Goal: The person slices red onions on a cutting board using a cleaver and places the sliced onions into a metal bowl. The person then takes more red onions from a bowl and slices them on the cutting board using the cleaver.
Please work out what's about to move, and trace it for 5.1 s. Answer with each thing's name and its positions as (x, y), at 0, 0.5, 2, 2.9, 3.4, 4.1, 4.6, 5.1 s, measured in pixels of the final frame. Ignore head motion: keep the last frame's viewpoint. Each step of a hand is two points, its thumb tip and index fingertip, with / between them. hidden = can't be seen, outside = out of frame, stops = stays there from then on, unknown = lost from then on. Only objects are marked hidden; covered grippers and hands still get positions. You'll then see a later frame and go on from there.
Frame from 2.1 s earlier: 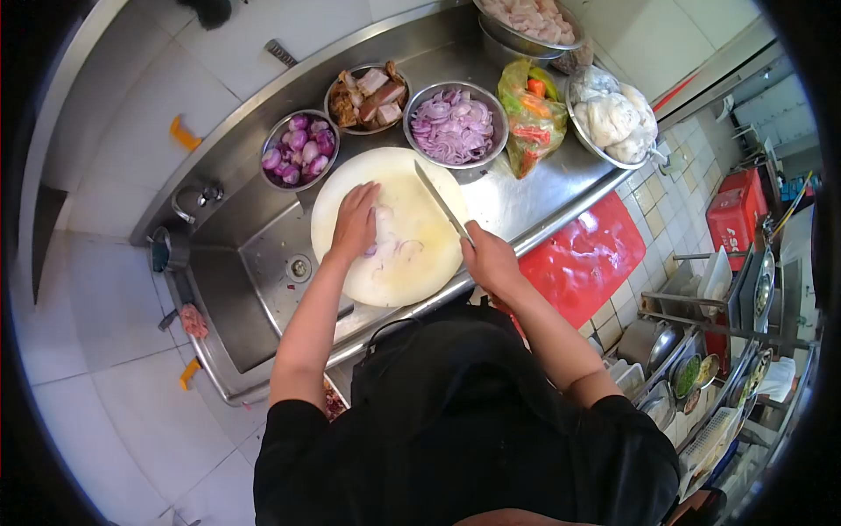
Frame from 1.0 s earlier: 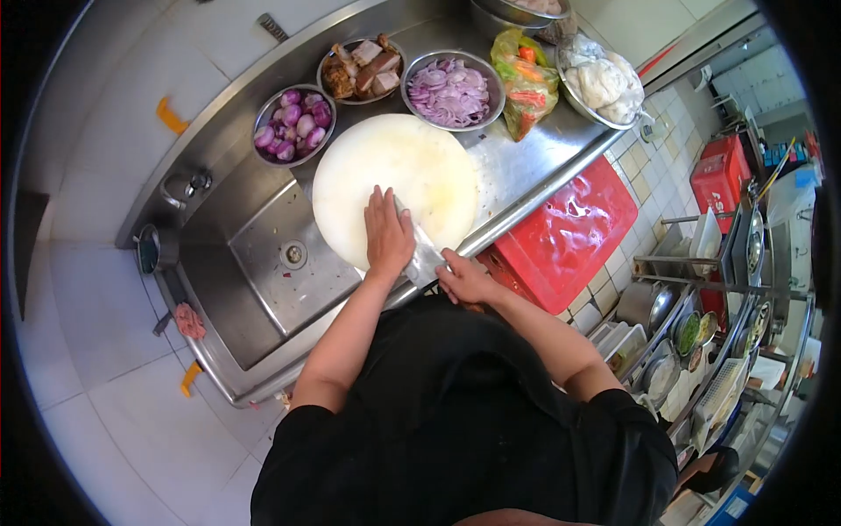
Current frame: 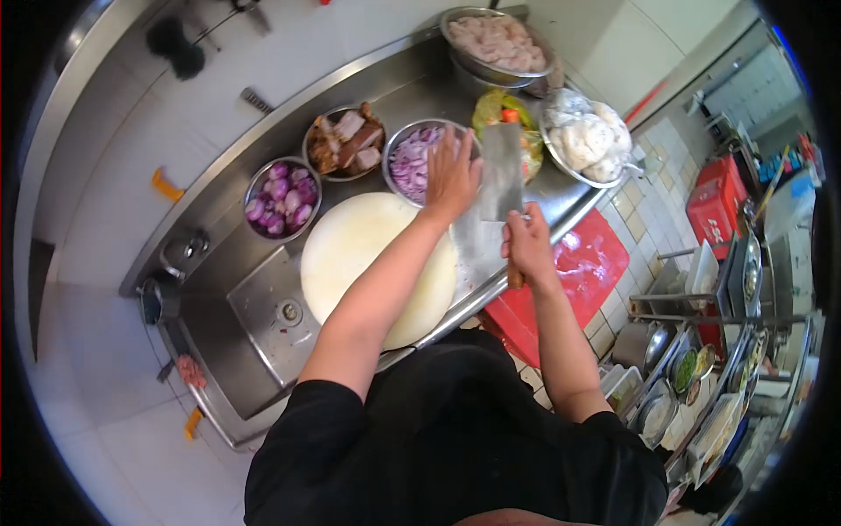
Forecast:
steel cleaver: (502, 175) (515, 245) (399, 312) stops
red onion: hidden (296, 190) (389, 302) (391, 314) stops
left hand: (481, 163)/(467, 127) (315, 184)/(297, 181) (386, 315)/(381, 295) (392, 328)/(385, 304) (391, 324)/(383, 305) (389, 325)/(380, 309) stops
right hand: (510, 207)/(510, 209) (523, 278)/(521, 278) (437, 352)/(439, 339) (433, 353)/(439, 343) (435, 353)/(439, 343) (433, 357)/(437, 346) (434, 353)/(438, 341) (434, 348)/(437, 338)

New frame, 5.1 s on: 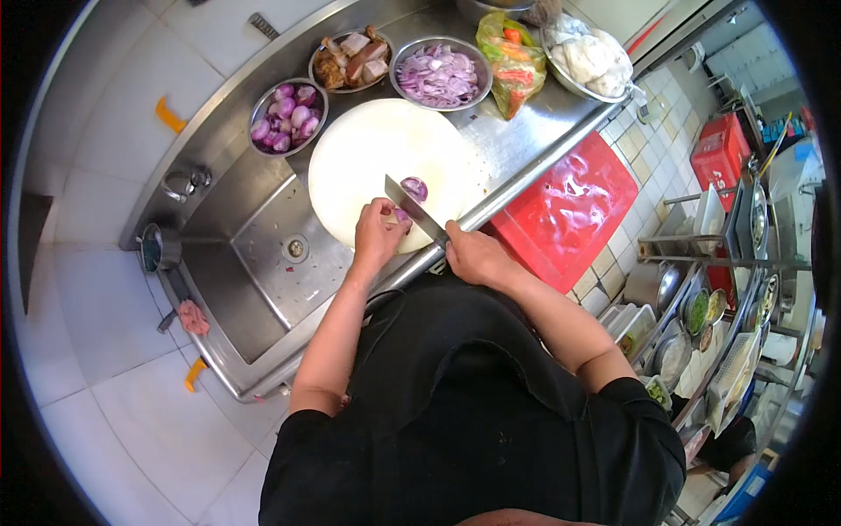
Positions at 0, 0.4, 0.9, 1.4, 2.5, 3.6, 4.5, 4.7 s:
steel cleaver: (415, 210) (412, 212) (416, 213) (414, 215) (410, 214) (448, 170) (415, 209) (415, 209)
left hand: (405, 219)/(393, 211) (403, 223)/(396, 211) (400, 219)/(394, 207) (396, 217)/(394, 208) (396, 216)/(394, 209) (398, 158)/(394, 158) (410, 223)/(397, 202) (411, 223)/(397, 202)
right hand: (452, 242)/(455, 233) (456, 250)/(459, 238) (459, 248)/(464, 236) (455, 250)/(460, 238) (451, 246)/(455, 234) (479, 209)/(484, 202) (458, 243)/(462, 233) (457, 245)/(461, 236)

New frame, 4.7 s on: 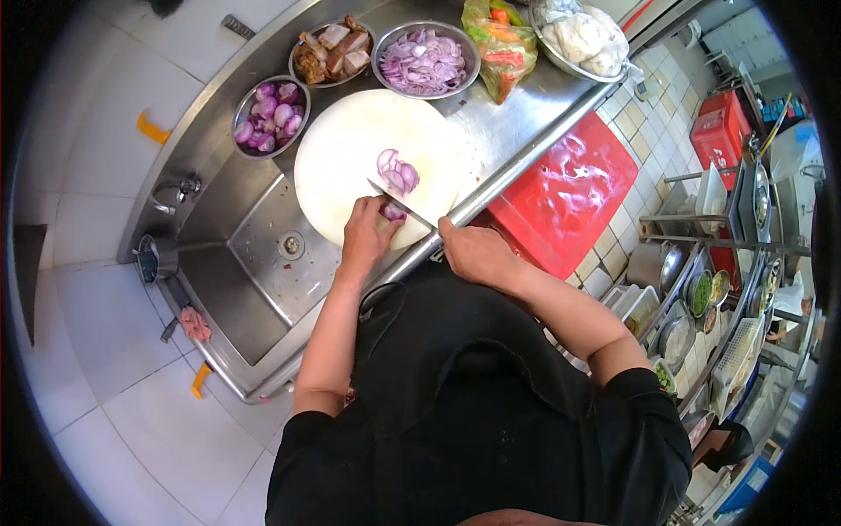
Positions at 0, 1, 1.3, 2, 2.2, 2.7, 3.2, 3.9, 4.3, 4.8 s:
steel cleaver: (403, 205) (401, 210) (401, 211) (398, 205) (397, 210) (397, 211) (394, 209) (397, 212) (386, 202) (414, 200)
left hand: (401, 219)/(385, 198) (392, 220)/(383, 200) (390, 218)/(380, 199) (386, 215)/(381, 204) (387, 215)/(381, 204) (389, 214)/(380, 206) (382, 212)/(380, 206) (383, 212)/(380, 206) (388, 213)/(383, 205) (389, 177)/(361, 150)
right hand: (448, 240)/(452, 230) (443, 243)/(447, 231) (443, 240)/(446, 229) (439, 237)/(443, 227) (445, 243)/(449, 233) (446, 244)/(448, 233) (442, 243)/(445, 231) (442, 241)/(445, 231) (432, 224)/(434, 215) (458, 225)/(460, 207)

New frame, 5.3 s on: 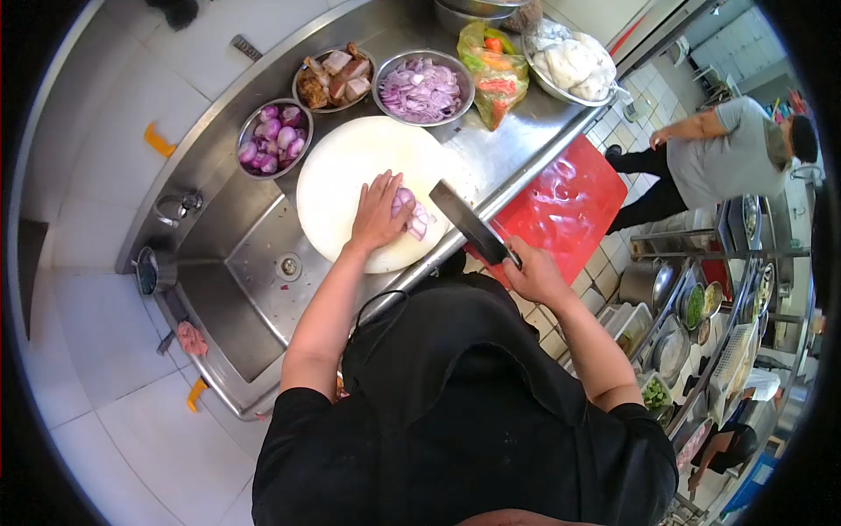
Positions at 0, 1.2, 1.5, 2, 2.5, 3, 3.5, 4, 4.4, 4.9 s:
steel cleaver: (468, 222) (456, 103) (498, 73) (495, 113) (482, 182) (452, 226) (424, 237) (422, 238) (414, 221) (410, 228)
pile of red onion slices: (410, 213) (435, 82) (433, 79) hidden hidden hidden hidden hidden hidden hidden
red onion: hidden hidden hidden hidden (250, 152) (394, 208) (407, 236) (407, 233) (393, 229) (400, 235)
left hand: (412, 203)/(396, 171) (443, 80)/(428, 63) (442, 62)/(435, 56) (389, 62)/(385, 58) (255, 154)/(245, 141) (395, 217)/(394, 193) (408, 244)/(401, 226) (407, 245)/(399, 226) (400, 235)/(389, 215) (403, 243)/(395, 221)
right hand: (506, 265)/(510, 252) (458, 129)/(463, 134) (509, 95)/(509, 98) (511, 140)/(511, 145) (497, 214)/(498, 218) (470, 266)/(475, 264) (464, 275)/(469, 268) (465, 275)/(468, 268) (451, 252)/(452, 243) (451, 265)/(452, 255)

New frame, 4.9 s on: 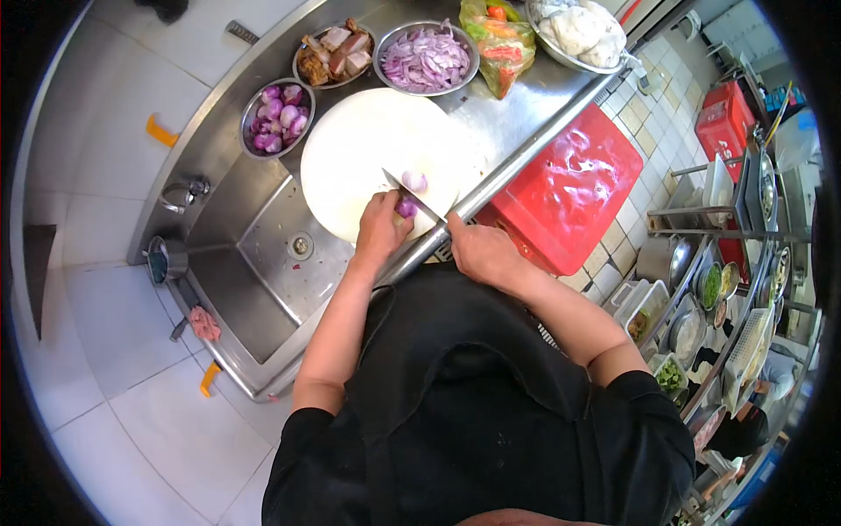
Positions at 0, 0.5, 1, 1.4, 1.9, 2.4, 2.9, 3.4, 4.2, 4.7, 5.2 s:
steel cleaver: (415, 199) (411, 198) (412, 205) (410, 202) (410, 188) (407, 198) (410, 203) (408, 207) (420, 190) (446, 164) (415, 203)
red onion: (406, 206) (404, 207) (405, 208) (404, 208) (391, 205) (399, 208) (402, 206) (401, 208) (403, 196) (388, 149) (362, 208)
left hand: (410, 215)/(400, 193) (406, 215)/(399, 193) (404, 215)/(397, 197) (402, 214)/(396, 197) (397, 201)/(386, 201) (396, 209)/(393, 200) (399, 207)/(395, 198) (394, 206)/(392, 201) (396, 205)/(393, 196) (397, 152)/(394, 154) (360, 199)/(358, 191)
right hand: (459, 236)/(459, 226) (456, 237)/(456, 227) (455, 240)/(457, 231) (453, 236)/(456, 227) (450, 213)/(452, 203) (450, 232)/(452, 223) (455, 235)/(456, 226) (454, 237)/(455, 227) (458, 224)/(464, 213) (478, 201)/(484, 193) (456, 207)/(458, 198)

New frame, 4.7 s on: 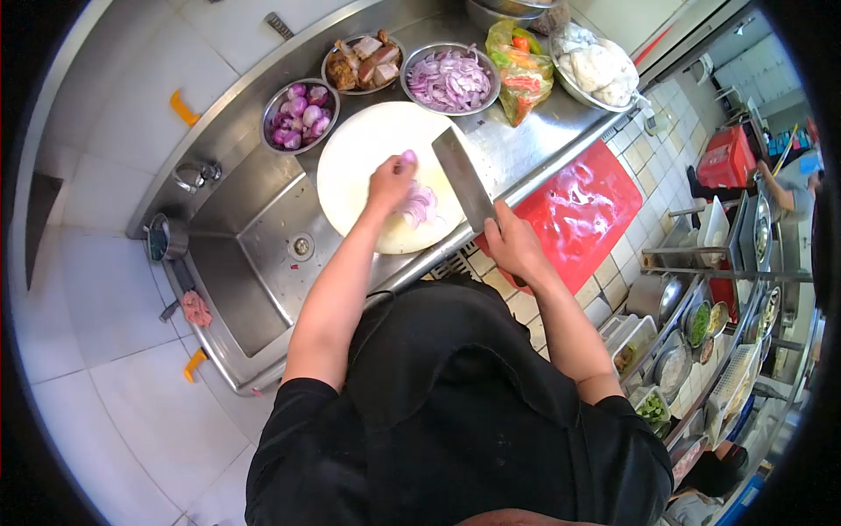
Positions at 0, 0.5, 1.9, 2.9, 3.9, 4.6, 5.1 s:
steel cleaver: (463, 180) (428, 214) (420, 220) (428, 208) (421, 219) stops
red onion: (406, 160) (375, 214) (411, 226) (406, 224) stops
pile of red onion slices: (418, 205) (418, 192) stops
left hand: (415, 164)/(411, 165) (374, 204)/(372, 197) (410, 229)/(405, 215) (405, 222)/(399, 211) stops
right hand: (489, 218)/(495, 211) (466, 222)/(469, 214) (467, 252)/(465, 243) (463, 242)/(465, 233) (464, 260)/(458, 242) (463, 263)/(458, 242) (462, 251)/(464, 241)

